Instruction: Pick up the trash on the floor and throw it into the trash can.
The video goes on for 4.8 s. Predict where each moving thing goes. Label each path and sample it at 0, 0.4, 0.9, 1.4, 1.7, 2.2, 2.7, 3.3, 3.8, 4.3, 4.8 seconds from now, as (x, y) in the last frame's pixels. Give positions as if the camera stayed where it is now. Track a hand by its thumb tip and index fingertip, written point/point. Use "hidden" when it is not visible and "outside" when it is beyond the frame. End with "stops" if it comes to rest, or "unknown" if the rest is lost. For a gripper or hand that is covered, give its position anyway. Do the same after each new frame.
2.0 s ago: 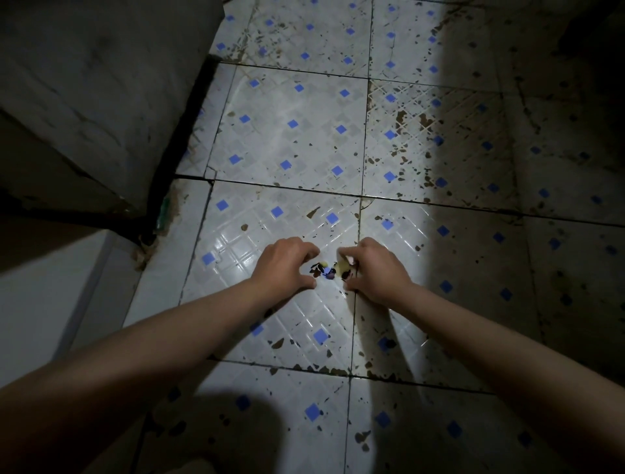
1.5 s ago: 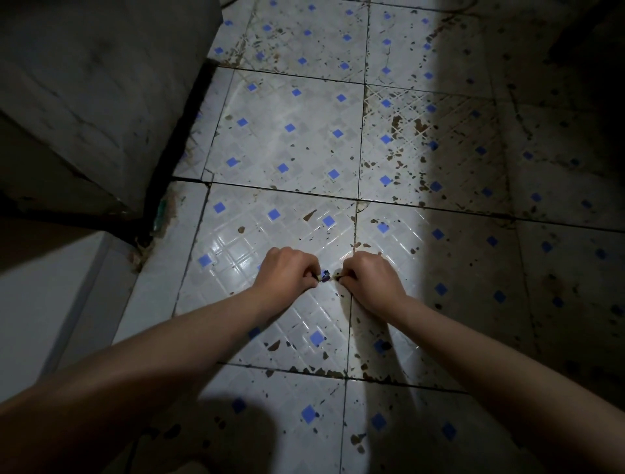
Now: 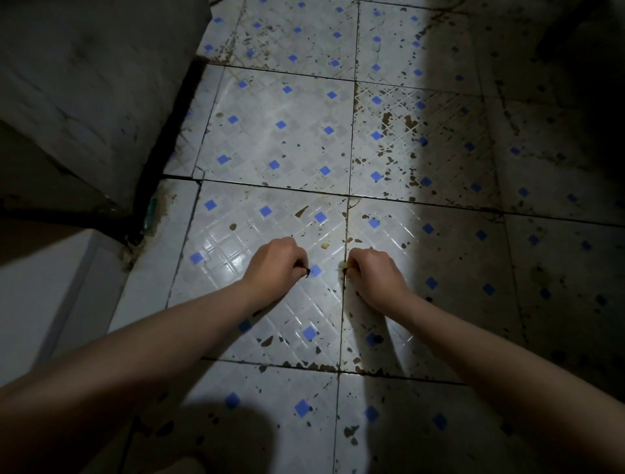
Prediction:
dark food scraps: (306, 271) (303, 270) (301, 270) (287, 269) (290, 270) (294, 273) (297, 272) (303, 277) (302, 281) (292, 262) (309, 270)
pale yellow-green vegetable scraps: (345, 268) (344, 267) (338, 255) (320, 248) (325, 246) (329, 253) (336, 254) (348, 261) (350, 264) (362, 272) (360, 286)
left hand: (305, 263)/(305, 263) (307, 268)/(310, 257) (298, 262)/(300, 262) (280, 260)/(288, 258) (294, 273)/(298, 263) (297, 272)/(295, 270) (299, 270)/(301, 266) (308, 274)/(309, 270) (303, 275)/(304, 275) (294, 262)/(294, 260) (310, 273)/(314, 271)
right hand: (354, 265)/(353, 270) (355, 264)/(353, 269) (345, 251)/(344, 255) (330, 246)/(325, 249) (337, 246)/(337, 250) (343, 252)/(341, 256) (351, 254)/(346, 258) (360, 259)/(355, 264) (362, 264)/(357, 270) (368, 273)/(369, 278) (361, 289)/(358, 290)

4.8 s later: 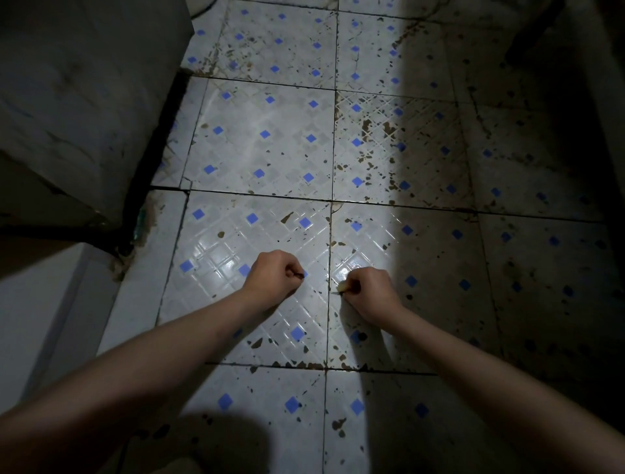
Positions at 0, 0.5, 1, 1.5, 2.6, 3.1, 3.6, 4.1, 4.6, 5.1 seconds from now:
dark food scraps: (295, 274) (289, 275) (289, 264) (256, 201) hidden hidden hidden hidden hidden hidden
pale yellow-green vegetable scraps: (344, 286) (340, 289) (357, 268) (371, 198) hidden hidden hidden hidden hidden hidden
left hand: (297, 276)/(300, 274) (293, 278)/(294, 276) (291, 266)/(293, 264) (259, 208)/(264, 206) unknown
right hand: (345, 290)/(343, 291) (344, 291)/(343, 294) (362, 271)/(359, 270) (376, 200)/(371, 206) unknown

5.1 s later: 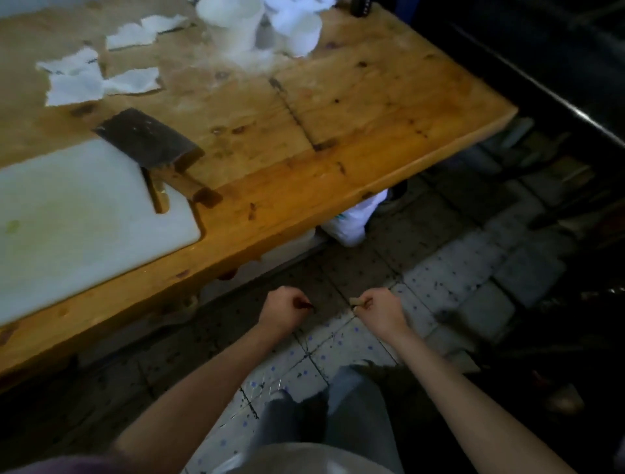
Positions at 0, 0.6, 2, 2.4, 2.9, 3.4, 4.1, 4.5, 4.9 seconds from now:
dark food scraps: (307, 305) (424, 238) (562, 132) (550, 100) (522, 77) (493, 74) (429, 104) (417, 118) hidden
pale yellow-green vegetable scraps: (356, 302) (478, 264) (599, 154) (590, 111) (559, 75) (517, 62) (436, 88) (421, 104) (422, 106)
left hand: (307, 306)/(309, 303) (430, 244)/(429, 241) (565, 136)/(566, 135) (554, 104)/(554, 103) (527, 78)/(525, 79) (496, 73)/(492, 75) (432, 103)/(428, 104) (419, 116)/(415, 120) (417, 120)/(415, 122)
right hand: (354, 307)/(355, 309) (476, 266)/(475, 273) (599, 156)/(596, 157) (592, 114)/(591, 117) (560, 77)/(562, 78) (520, 63)/(519, 65) (437, 90)/(441, 88) (422, 104)/(423, 98) (418, 104)/(421, 100)

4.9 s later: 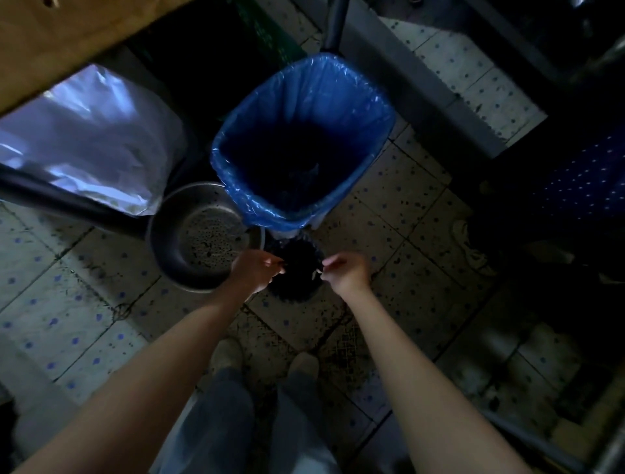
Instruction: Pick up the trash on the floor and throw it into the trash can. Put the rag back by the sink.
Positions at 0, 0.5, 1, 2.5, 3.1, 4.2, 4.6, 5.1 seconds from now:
right hand: (330, 264)/(328, 264) (344, 276)/(336, 273) (331, 285)/(333, 278) outside unknown

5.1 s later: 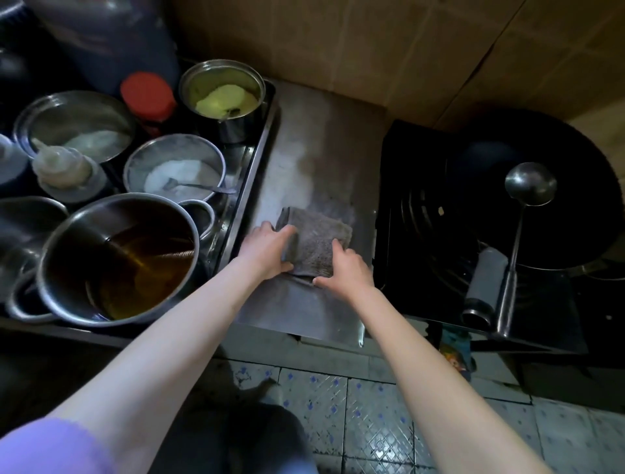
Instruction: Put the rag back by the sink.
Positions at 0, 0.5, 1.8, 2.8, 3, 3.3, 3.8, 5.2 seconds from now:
folded gray rag: (314, 242) (312, 242) (294, 300) outside outside outside outside outside
left hand: (292, 266)/(292, 230) (290, 264)/(297, 233) (292, 337)/(271, 299) outside outside outside outside outside
right hand: (312, 279)/(338, 237) (313, 276)/(322, 236) (323, 320)/(306, 281) outside outside outside outside outside

